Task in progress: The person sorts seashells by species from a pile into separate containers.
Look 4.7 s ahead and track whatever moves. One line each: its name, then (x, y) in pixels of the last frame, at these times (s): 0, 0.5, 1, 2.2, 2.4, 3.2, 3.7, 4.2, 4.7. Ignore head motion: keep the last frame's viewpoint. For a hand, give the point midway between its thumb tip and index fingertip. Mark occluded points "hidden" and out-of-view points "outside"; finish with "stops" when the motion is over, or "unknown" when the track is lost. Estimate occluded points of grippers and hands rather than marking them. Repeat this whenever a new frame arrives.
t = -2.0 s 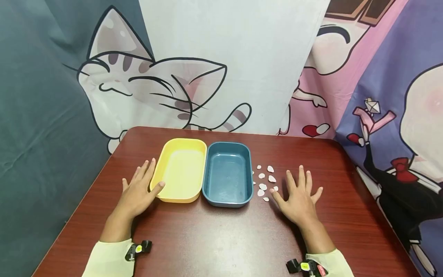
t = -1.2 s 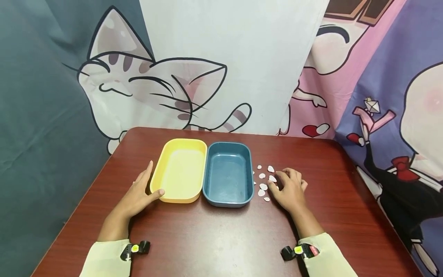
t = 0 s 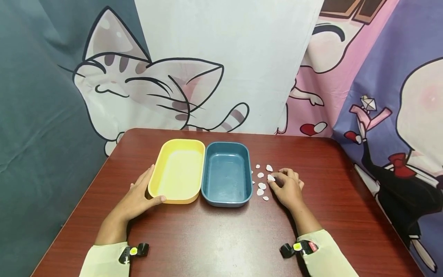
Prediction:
white seashell: (271, 178) (271, 175) (266, 168) (237, 182) stops
right hand: (270, 180) (270, 177) (264, 171) (247, 166) (250, 164) (267, 165) (268, 168) stops

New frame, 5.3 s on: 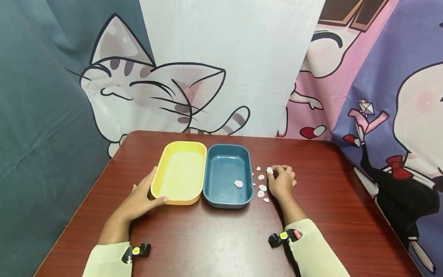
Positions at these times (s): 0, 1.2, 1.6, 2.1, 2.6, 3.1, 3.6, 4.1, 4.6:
white seashell: (269, 170) (263, 162) (254, 163) (243, 168) (225, 178) stops
right hand: (270, 172) (263, 164) (253, 166) (243, 170) (240, 169) (251, 166) (263, 167) (265, 176) (264, 185)

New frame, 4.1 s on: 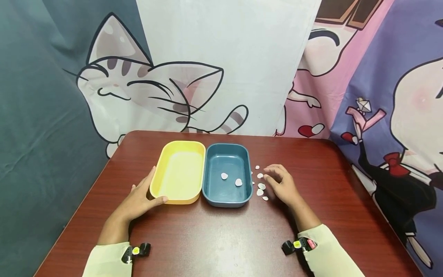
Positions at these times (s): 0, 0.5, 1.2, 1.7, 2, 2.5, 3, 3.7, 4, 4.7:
white seashell: (262, 186) (262, 186) (261, 186) (262, 185) (262, 183) (265, 176) (257, 171) (243, 167) (239, 173) (229, 180)
right hand: (264, 175) (263, 184) (261, 189) (261, 188) (263, 186) (264, 178) (256, 173) (242, 170) (239, 171) (250, 169)

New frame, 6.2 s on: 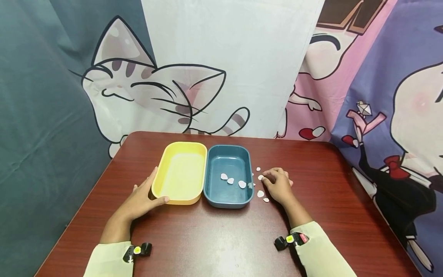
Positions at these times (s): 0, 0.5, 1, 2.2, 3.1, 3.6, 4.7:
white seashell: (261, 177) (261, 177) (263, 176) (266, 168) (249, 163) (237, 164) (239, 180)
right hand: (262, 178) (262, 178) (265, 177) (269, 170) (252, 163) (239, 164) (255, 167)

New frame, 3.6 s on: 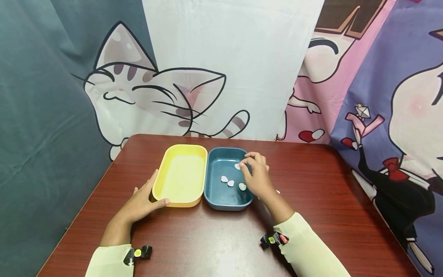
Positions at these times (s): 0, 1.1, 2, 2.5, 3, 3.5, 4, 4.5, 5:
white seashell: (237, 166) (240, 181) stops
right hand: (239, 166) (255, 170) (264, 181) (264, 186) (259, 193) (258, 195) stops

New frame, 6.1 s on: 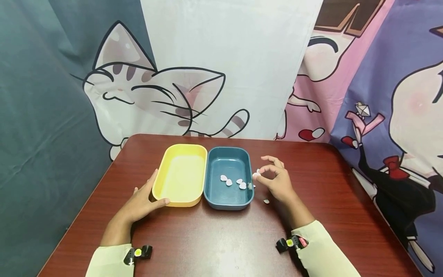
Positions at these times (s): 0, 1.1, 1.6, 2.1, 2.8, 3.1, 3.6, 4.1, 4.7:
white seashell: (255, 175) (236, 181) stops
right hand: (255, 177) (238, 173) (242, 171) (255, 171) (268, 176) (273, 181) (278, 188) (276, 192) (275, 194)

